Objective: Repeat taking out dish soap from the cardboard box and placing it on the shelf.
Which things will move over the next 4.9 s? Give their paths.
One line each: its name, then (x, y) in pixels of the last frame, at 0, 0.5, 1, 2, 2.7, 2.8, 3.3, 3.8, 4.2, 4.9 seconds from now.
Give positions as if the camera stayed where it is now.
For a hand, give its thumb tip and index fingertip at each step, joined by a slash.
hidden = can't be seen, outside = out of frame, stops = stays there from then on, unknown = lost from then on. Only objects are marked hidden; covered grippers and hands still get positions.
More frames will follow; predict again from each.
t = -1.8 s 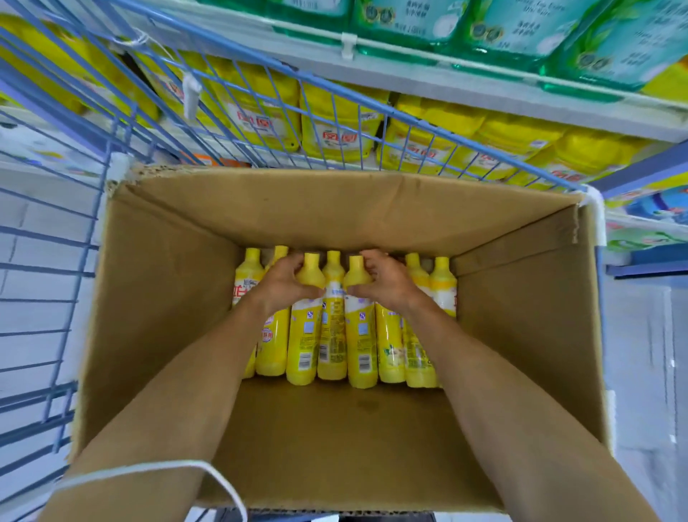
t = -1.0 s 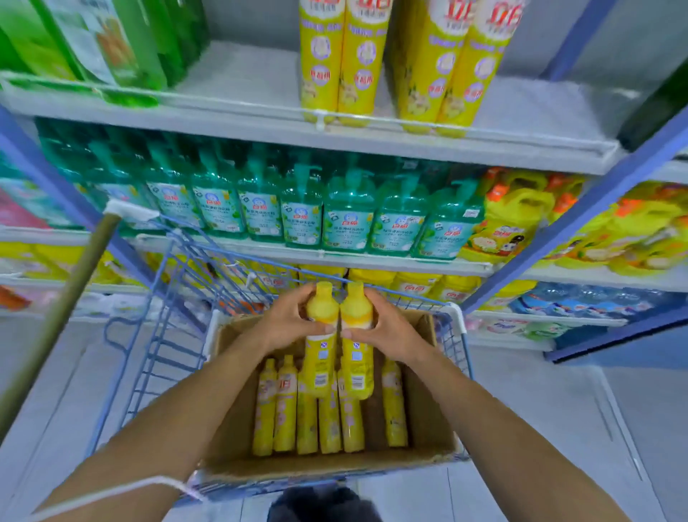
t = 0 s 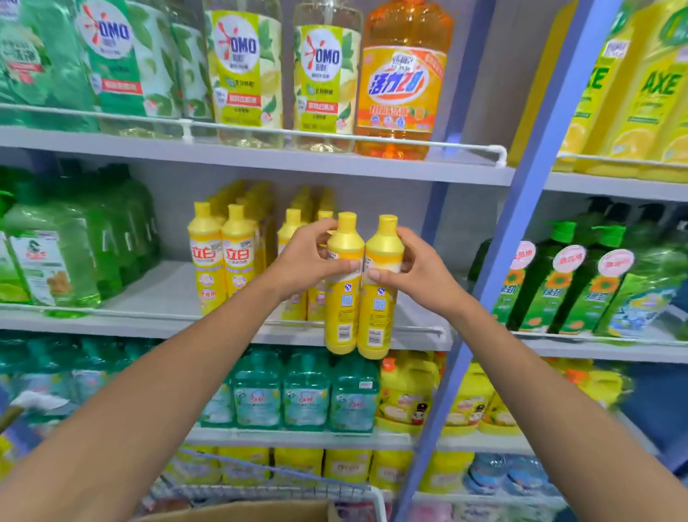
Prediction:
yellow dish soap bottle: (343, 284) (382, 261) (375, 267) (375, 266) (374, 262) (375, 262) (373, 258) (368, 241) stops
yellow dish soap bottle: (380, 287) (408, 267) (402, 270) (404, 267) (402, 263) (402, 265) (401, 261) (391, 244) (392, 236) (393, 236)
left hand: (356, 267)/(350, 238) (398, 243)/(381, 229) (386, 280)/(371, 253) (386, 300)/(368, 282) (381, 291)/(368, 273) (382, 289)/(367, 273) (381, 287)/(364, 271) (374, 270)/(358, 262) (375, 264)/(360, 262) (373, 272)/(361, 261)
right hand: (372, 272)/(381, 242) (396, 260)/(404, 232) (394, 312)/(396, 290) (382, 298)/(405, 290) (385, 302)/(397, 282) (387, 303)/(401, 285) (387, 299)/(400, 286) (376, 275)/(392, 270) (377, 273)/(394, 272) (376, 269)/(392, 268)

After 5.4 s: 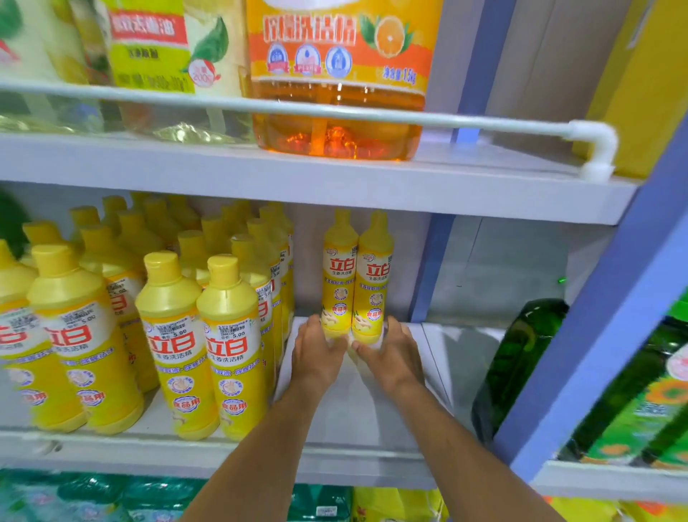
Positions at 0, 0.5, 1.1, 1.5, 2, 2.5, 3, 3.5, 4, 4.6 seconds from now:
yellow dish soap bottle: (339, 276) (342, 255) stops
yellow dish soap bottle: (372, 279) (375, 258) stops
left hand: (346, 334)/(330, 325) (352, 442)/(328, 391) outside outside outside outside outside outside outside (216, 430)/(218, 352)
right hand: (350, 340)/(375, 327) (368, 425)/(396, 372) outside outside outside outside outside outside outside (249, 449)/(301, 360)

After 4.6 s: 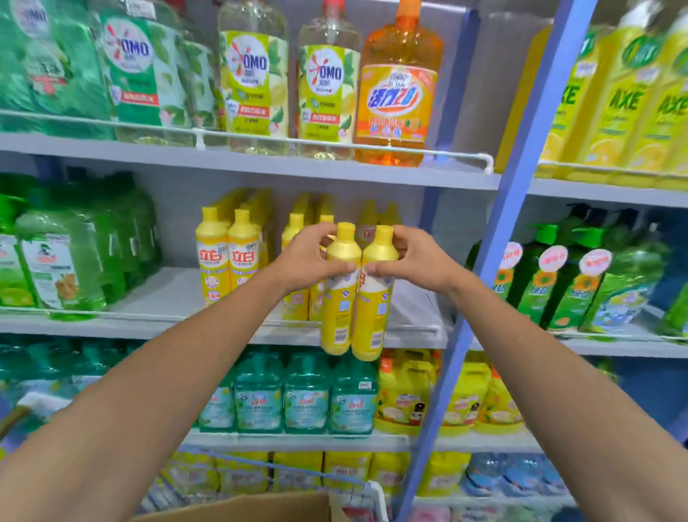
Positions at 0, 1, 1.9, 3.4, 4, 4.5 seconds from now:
yellow dish soap bottle: (340, 290) (381, 262) (380, 264) (373, 261) (370, 250) (367, 252)
yellow dish soap bottle: (374, 294) (407, 264) (405, 265) (398, 263) (392, 250) (391, 251)
left hand: (351, 270)/(346, 244) (384, 265)/(370, 238) (379, 281)/(370, 259) (381, 295)/(367, 280) (377, 281)/(364, 268) (376, 280)/(359, 267)
right hand: (367, 271)/(378, 249) (397, 260)/(407, 246) (405, 263)/(411, 247) (379, 294)/(392, 290) (379, 280)/(391, 274) (377, 279)/(390, 273)

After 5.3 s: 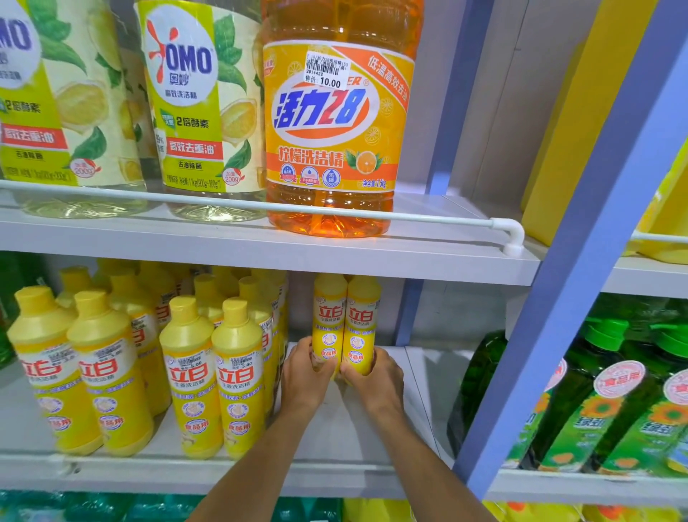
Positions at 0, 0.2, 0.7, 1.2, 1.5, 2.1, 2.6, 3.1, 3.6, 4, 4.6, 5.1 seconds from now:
yellow dish soap bottle: (328, 323) (329, 323) (329, 286) stops
yellow dish soap bottle: (360, 325) (360, 327) (364, 288) stops
yellow dish soap bottle: hidden hidden hidden outside outside outside outside outside outside outside outside (318, 435)
yellow dish soap bottle: hidden hidden hidden outside outside outside outside outside outside outside outside (370, 424)
left hand: (338, 359)/(323, 345) (339, 378)/(322, 362) (309, 504)/(291, 443) outside outside outside outside outside outside outside (263, 443)/(237, 406) (353, 367)/(332, 332)
right hand: (340, 366)/(360, 353) (349, 381)/(369, 369) (331, 475)/(360, 425) outside outside outside outside outside outside outside (282, 449)/(298, 410) (354, 355)/(370, 331)

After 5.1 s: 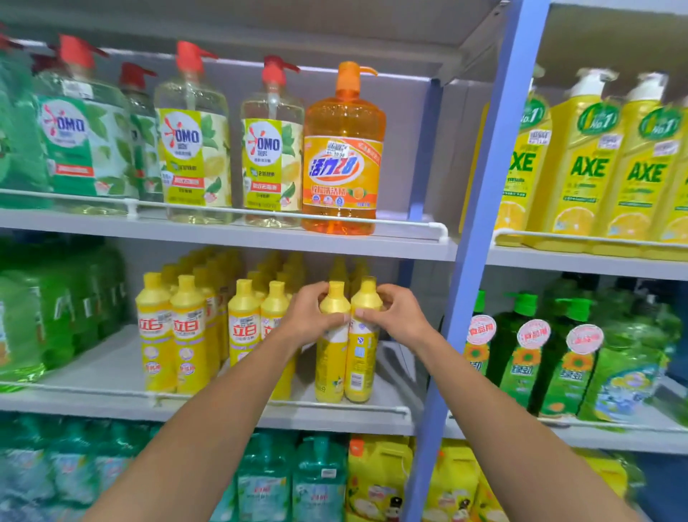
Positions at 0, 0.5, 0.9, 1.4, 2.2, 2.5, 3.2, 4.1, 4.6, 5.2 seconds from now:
yellow dish soap bottle: (332, 342) (332, 342) (331, 342) (330, 342) (332, 342) (332, 341) (332, 328) (334, 320) stops
yellow dish soap bottle: (362, 340) (362, 343) (361, 343) (359, 344) (361, 344) (360, 343) (360, 331) (360, 323) stops
left hand: (354, 320)/(340, 303) (346, 354)/(327, 327) (345, 355)/(325, 334) (343, 356)/(327, 337) (342, 361)/(328, 336) (342, 363)/(330, 338) (343, 356)/(330, 338) (344, 347)/(327, 331) (344, 348)/(327, 332) (350, 394)/(332, 366)
right hand: (354, 314)/(365, 304) (356, 343)/(365, 321) (352, 352)/(364, 334) (350, 354)/(363, 335) (358, 358)/(368, 338) (355, 365)/(366, 344) (351, 361)/(362, 346) (351, 350)/(362, 340) (351, 351)/(362, 341) (348, 393)/(364, 380)

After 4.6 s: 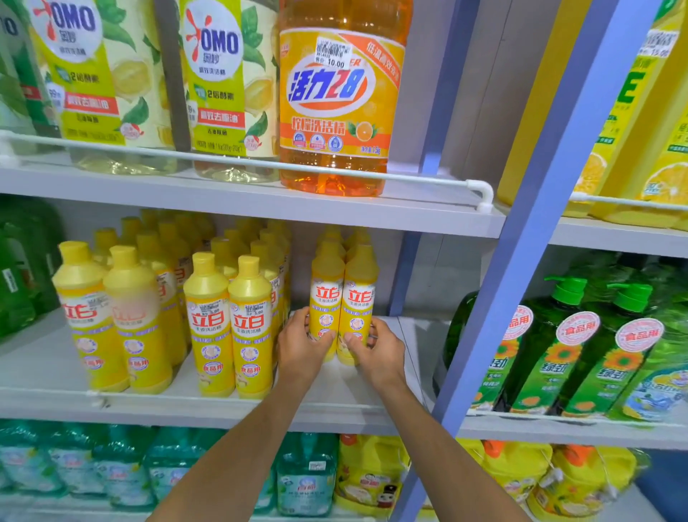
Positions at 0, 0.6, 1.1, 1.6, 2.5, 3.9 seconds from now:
left hand: (337, 332)/(317, 312) (344, 397)/(322, 358) outside outside outside outside
right hand: (345, 336)/(358, 323) (342, 395)/(361, 374) outside outside outside outside

